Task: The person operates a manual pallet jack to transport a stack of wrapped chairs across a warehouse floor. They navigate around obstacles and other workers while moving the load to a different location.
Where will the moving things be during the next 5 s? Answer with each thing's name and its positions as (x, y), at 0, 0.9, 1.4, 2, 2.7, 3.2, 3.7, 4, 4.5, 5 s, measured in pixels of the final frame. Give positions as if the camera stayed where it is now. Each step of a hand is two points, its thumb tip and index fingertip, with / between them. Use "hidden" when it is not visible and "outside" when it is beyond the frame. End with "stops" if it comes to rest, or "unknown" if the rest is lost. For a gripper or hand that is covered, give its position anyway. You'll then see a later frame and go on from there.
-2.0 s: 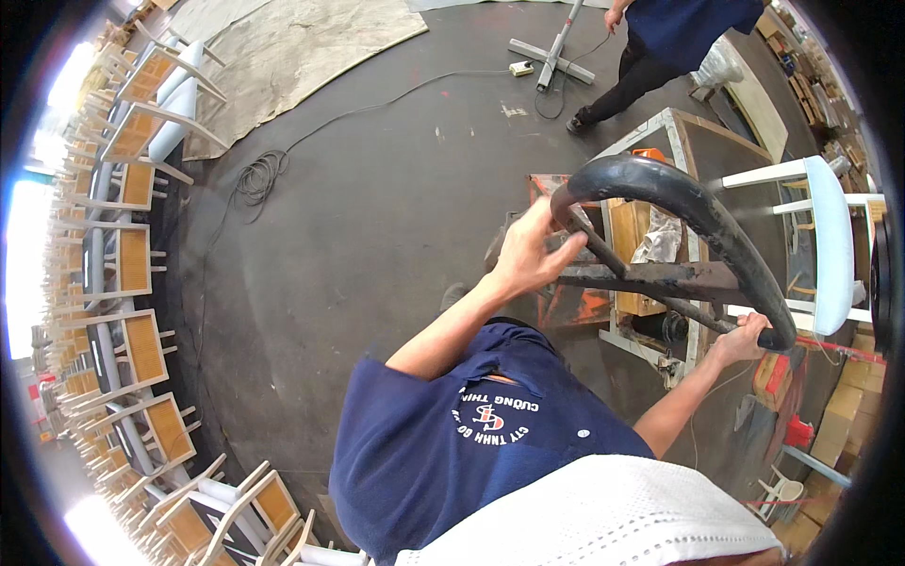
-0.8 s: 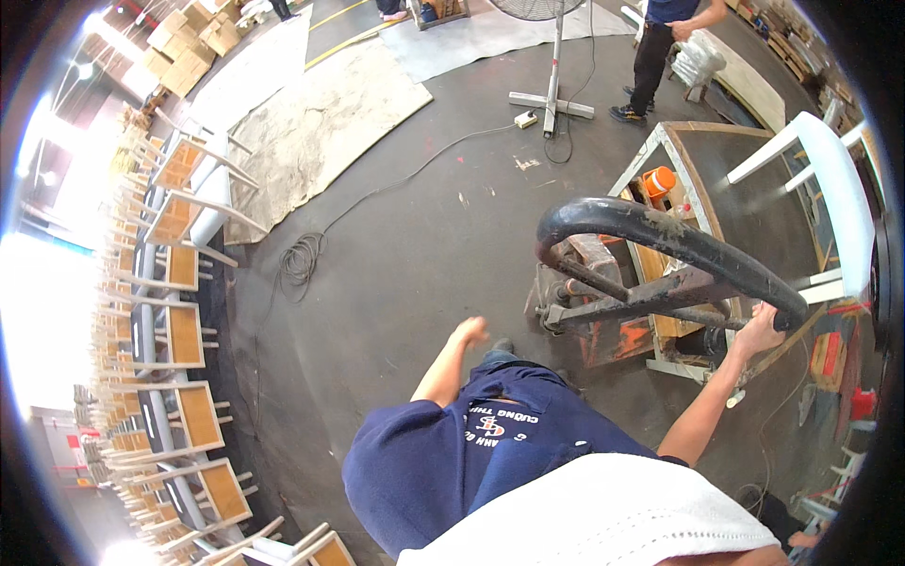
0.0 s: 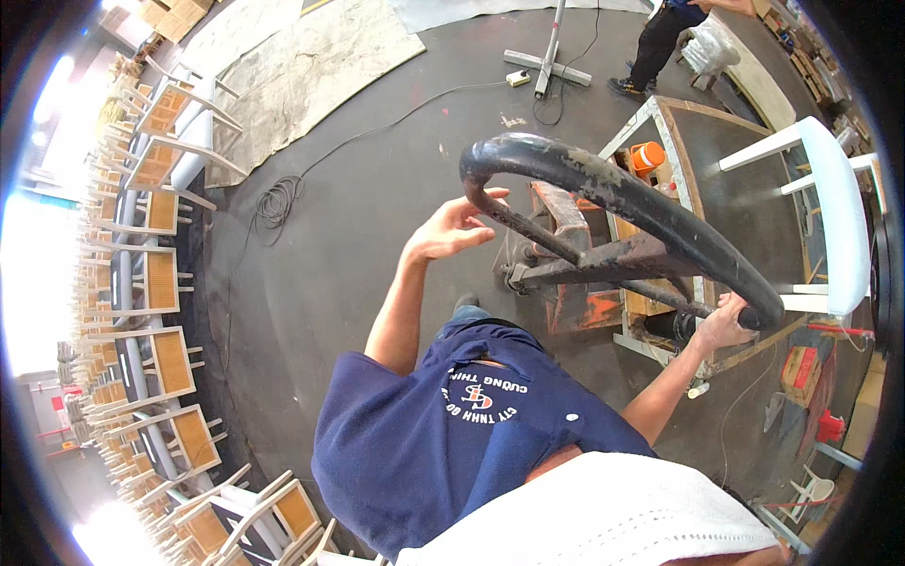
orange pallet jack with black handle: (594, 266) (595, 235) (616, 231) (627, 207) (593, 136) (587, 124) (622, 162) (652, 176) (678, 170) (704, 136)
metal-framed workbench with shelf: (700, 205) (691, 184) (714, 256) (734, 283) (726, 203) (698, 158) (696, 203) (713, 252) (749, 310) (761, 279)
white chair with light blue seat: (831, 212) (812, 183) (828, 235) (785, 316) (770, 267) (759, 213) (759, 270) (756, 296) (793, 355) (838, 358)
left hand: (496, 236)/(506, 203) (502, 194)/(491, 172) (501, 195)/(506, 195) (518, 82)/(511, 86) (562, 5)/(564, 9) (570, 7)/(575, 8) (576, 46)/(576, 45) (610, 56)/(609, 52) (637, 27)/(637, 24) (681, 15)/(677, 7)
right hand: (745, 293)/(747, 291) (751, 265)/(748, 269) (734, 191)/(734, 189) (744, 197)/(743, 200) (682, 225)/(683, 230) (701, 229)/(692, 235) (764, 225)/(758, 237) (779, 214)/(774, 224) (782, 193)/(781, 201) (796, 181)/(785, 193)

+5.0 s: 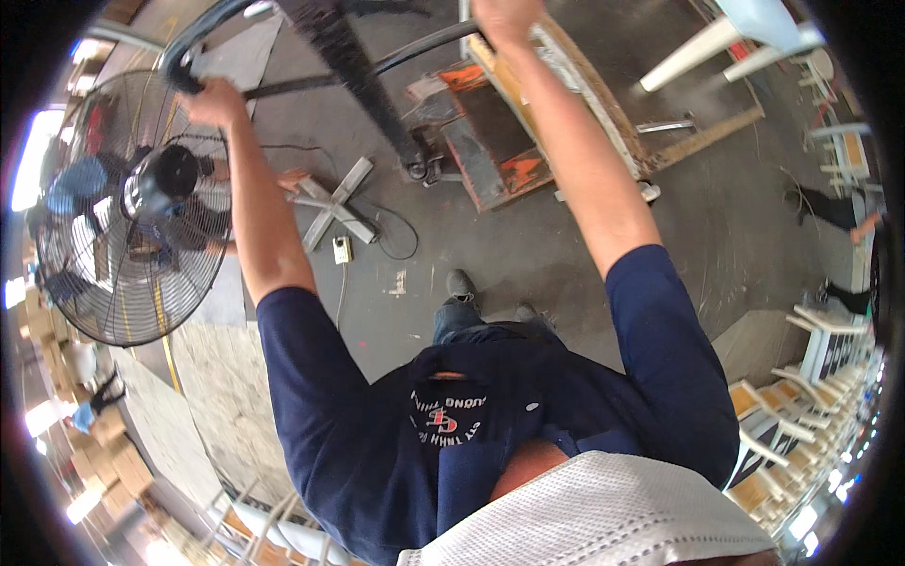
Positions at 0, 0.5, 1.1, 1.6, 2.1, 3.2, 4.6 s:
orange pallet jack with black handle: (375, 102) (379, 53) (388, 17) outside (399, 3) (273, 16) (256, 15)
metal-framed workbench with shelf: (601, 85) (547, 25) (537, 2) outside outside outside outside
white chair with light blue seat: (756, 25) outside outside outside outside hidden outside
left hand: (204, 84)/(194, 87) (251, 9)/(243, 11) outside outside outside outside outside
right hand: outside outside outside outside outside (230, 70)/(231, 72) (205, 109)/(207, 111)

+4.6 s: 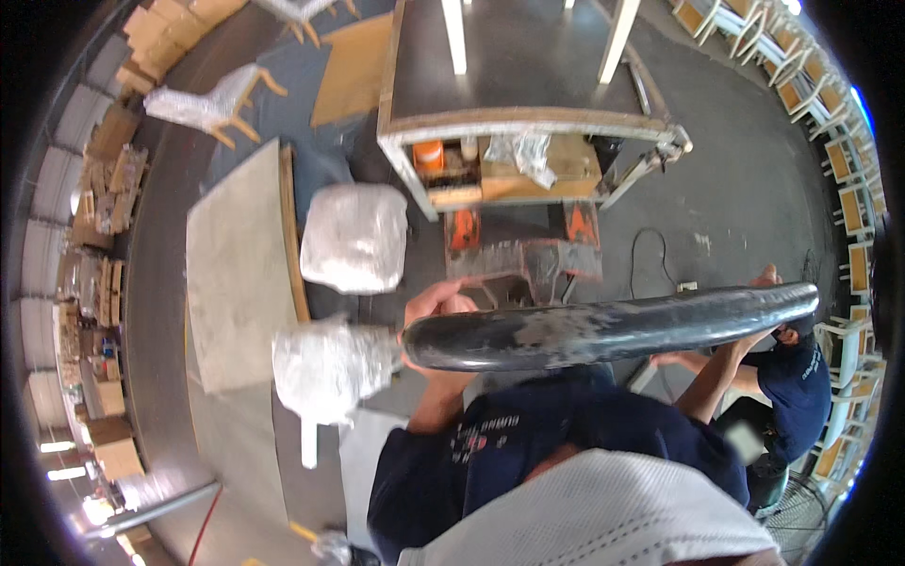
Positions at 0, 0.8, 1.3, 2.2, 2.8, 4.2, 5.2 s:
orange pallet jack with black handle: (537, 276) (558, 315) (537, 281) (590, 216) (529, 170) (493, 164) (503, 168)
metal-framed workbench with shelf: (516, 120) (470, 157) (500, 143) (543, 118) (495, 56) (459, 56) (468, 63)
white chair with light blue seat: (615, 28) (507, 7) (566, 14) (632, 52) outside outside outside
left hand: (459, 306)/(449, 279) (495, 265)/(486, 241) (595, 253)/(584, 246) (579, 160)/(574, 153) (597, 127)/(591, 111) (580, 107)/(572, 101) (572, 104)/(565, 96)
right hand: (762, 277)/(757, 280) (772, 248)/(770, 247) (756, 198)/(759, 194) (719, 154)/(714, 152) (686, 88)/(688, 90) (630, 130)/(644, 131) (659, 136)/(669, 137)

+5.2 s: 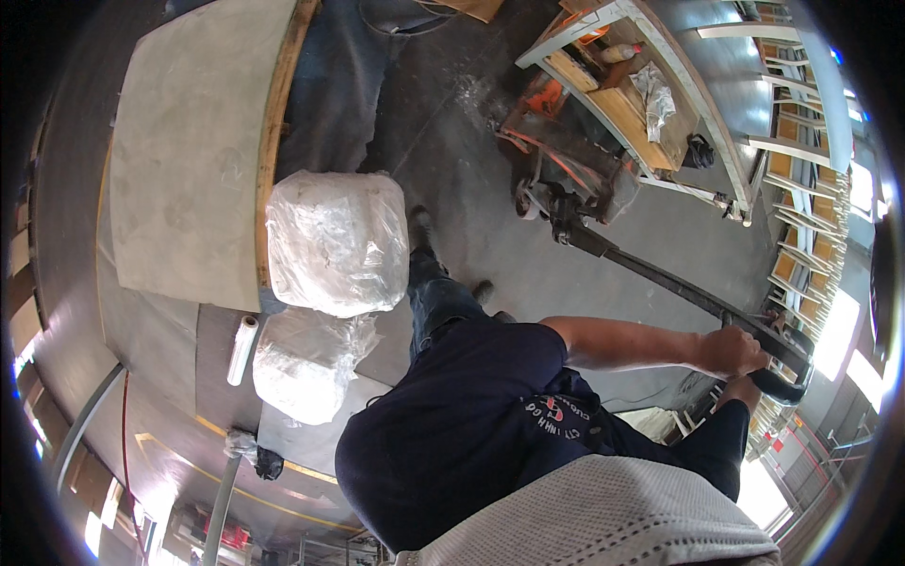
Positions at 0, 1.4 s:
orange pallet jack with black handle: (608, 250) (551, 381)
metal-framed workbench with shelf: (665, 92) (664, 340)
white chair with light blue seat: (817, 96) (798, 398)
left hand: (748, 372)/(752, 362) (581, 483)/(590, 483)
right hand: (747, 368)/(749, 367) (673, 440)/(675, 435)

